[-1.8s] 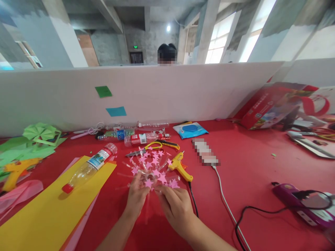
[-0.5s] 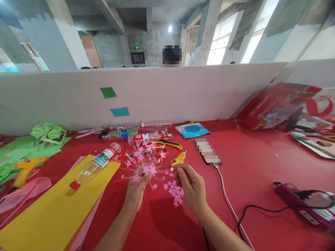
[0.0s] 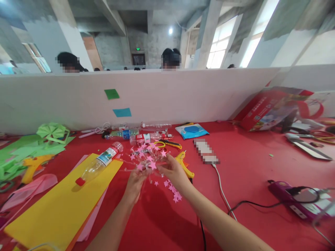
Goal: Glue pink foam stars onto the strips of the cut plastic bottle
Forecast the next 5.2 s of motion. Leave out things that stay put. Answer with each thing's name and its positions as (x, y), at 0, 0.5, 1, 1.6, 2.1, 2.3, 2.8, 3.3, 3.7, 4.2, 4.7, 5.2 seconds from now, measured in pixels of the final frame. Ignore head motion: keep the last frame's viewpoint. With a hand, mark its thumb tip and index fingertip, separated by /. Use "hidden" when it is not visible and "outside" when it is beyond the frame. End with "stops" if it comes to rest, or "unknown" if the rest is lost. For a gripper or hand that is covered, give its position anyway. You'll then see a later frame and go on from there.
cut clear plastic bottle with pink stars: (146, 162) (138, 161) (140, 160) (149, 164) (148, 164) (148, 164) (150, 165) (148, 162) (146, 162) (145, 164) (147, 165) (150, 167)
left hand: (152, 170)/(148, 168) (143, 169)/(141, 164) (149, 167)/(144, 162) (154, 171)/(147, 166) (154, 171)/(149, 167) (154, 171)/(148, 168) (155, 171)/(149, 167) (154, 171)/(149, 168) (153, 171)/(147, 168) (151, 169)/(146, 167) (154, 171)/(147, 169) (155, 172)/(149, 168)
right hand: (158, 167)/(158, 160) (155, 169)/(156, 158) (154, 187)/(146, 186) (164, 183)/(155, 179) (161, 184)/(154, 178) (161, 182)/(155, 178) (161, 182)/(154, 182) (161, 185)/(156, 177) (164, 186)/(157, 186) (155, 192)/(148, 195) (160, 186)/(154, 186) (161, 184)/(155, 180)

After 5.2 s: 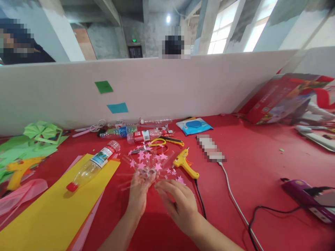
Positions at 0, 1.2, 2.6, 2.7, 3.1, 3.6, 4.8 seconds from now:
cut clear plastic bottle with pink stars: (149, 169) (146, 167) (145, 167) (144, 167) (144, 164) (143, 162) (139, 165)
left hand: (156, 174)/(148, 170) (153, 174)/(146, 171) (153, 174)/(145, 169) (151, 174)/(145, 169) (146, 175)/(143, 172) (144, 172)/(143, 170) (145, 172)/(143, 167)
right hand: (163, 191)/(155, 187) (165, 198)/(154, 191) (159, 193)/(152, 186) (160, 195)/(152, 189) (181, 169)/(177, 168) (176, 165)/(173, 163) (155, 198)/(150, 202)

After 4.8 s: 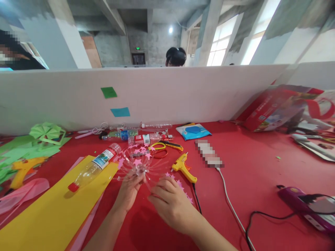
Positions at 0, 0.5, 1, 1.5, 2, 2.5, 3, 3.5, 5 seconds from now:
cut clear plastic bottle with pink stars: (139, 167) (141, 168) (143, 169) (146, 169) (145, 169) (147, 171) (146, 171) (144, 171) (143, 170)
left hand: (145, 174)/(143, 169) (147, 175)/(144, 172) (151, 178)/(148, 177) (152, 178)/(151, 176) (152, 177)/(151, 168) (151, 178)/(151, 173) (153, 178)/(153, 172) (151, 177)/(152, 170) (150, 178)/(149, 175)
right hand: (154, 198)/(149, 202) (152, 196)/(147, 198) (163, 190)/(151, 187) (158, 188)/(153, 186) (157, 189)/(150, 187) (157, 190)/(153, 193) (160, 192)/(153, 197) (159, 191)/(153, 184) (168, 187)/(160, 184)

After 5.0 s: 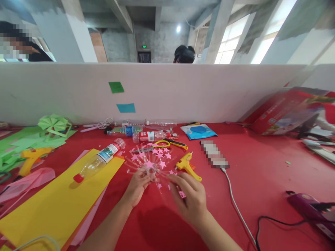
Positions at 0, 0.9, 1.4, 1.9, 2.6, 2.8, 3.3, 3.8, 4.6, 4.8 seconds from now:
cut clear plastic bottle with pink stars: (149, 166) (150, 167) (154, 170) (153, 168) (154, 169) (154, 168) (156, 169) (153, 169) (157, 172) (154, 171)
left hand: (155, 174)/(153, 171) (157, 175)/(153, 176) (160, 178)/(159, 175) (160, 176)/(160, 171) (159, 178)/(158, 176) (160, 177)/(158, 174) (159, 178)/(157, 175) (159, 177)/(158, 176) (162, 182)/(160, 179) unknown
right hand: (174, 184)/(166, 180) (163, 197)/(152, 194) (162, 193)/(155, 190) (162, 191)/(155, 187) (163, 190)/(156, 185) (162, 189)/(156, 184) (164, 193)/(155, 194) (164, 194)/(159, 187) (166, 189)/(159, 193) (162, 189)/(156, 191)

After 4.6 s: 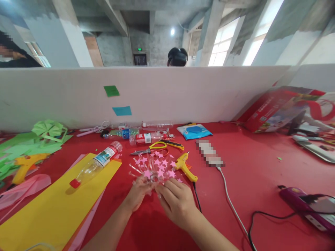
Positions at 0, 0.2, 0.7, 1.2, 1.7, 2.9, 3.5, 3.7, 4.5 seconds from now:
cut clear plastic bottle with pink stars: (153, 174) (150, 172) (146, 169) (145, 169) (145, 169) (149, 171) stops
right hand: (162, 190)/(155, 194) (158, 190)/(153, 192) (164, 195)/(157, 190) (158, 199)/(152, 203) (155, 197)/(150, 203) (158, 194)/(152, 191) (157, 195)/(151, 196) (159, 197)/(153, 201) (158, 195)/(151, 198)

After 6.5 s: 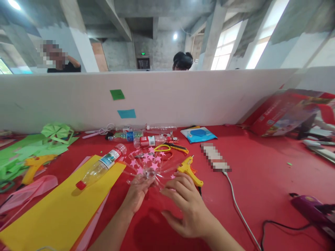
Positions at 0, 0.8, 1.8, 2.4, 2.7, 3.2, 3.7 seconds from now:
cut clear plastic bottle with pink stars: (149, 169) (153, 172) (157, 175) (155, 175) (156, 176) (154, 174) (149, 171)
left hand: (155, 178)/(154, 175) (158, 181)/(155, 178) (161, 183)/(157, 180) (161, 183)/(158, 178) (162, 184)/(160, 179) (159, 182)/(157, 178) (157, 179)/(154, 177)
right hand: (166, 207)/(160, 194) (165, 199)/(157, 198) (166, 197)/(158, 196) (163, 200)/(156, 191) (164, 193)/(157, 195) (166, 195)/(158, 189) (158, 202)/(152, 203)

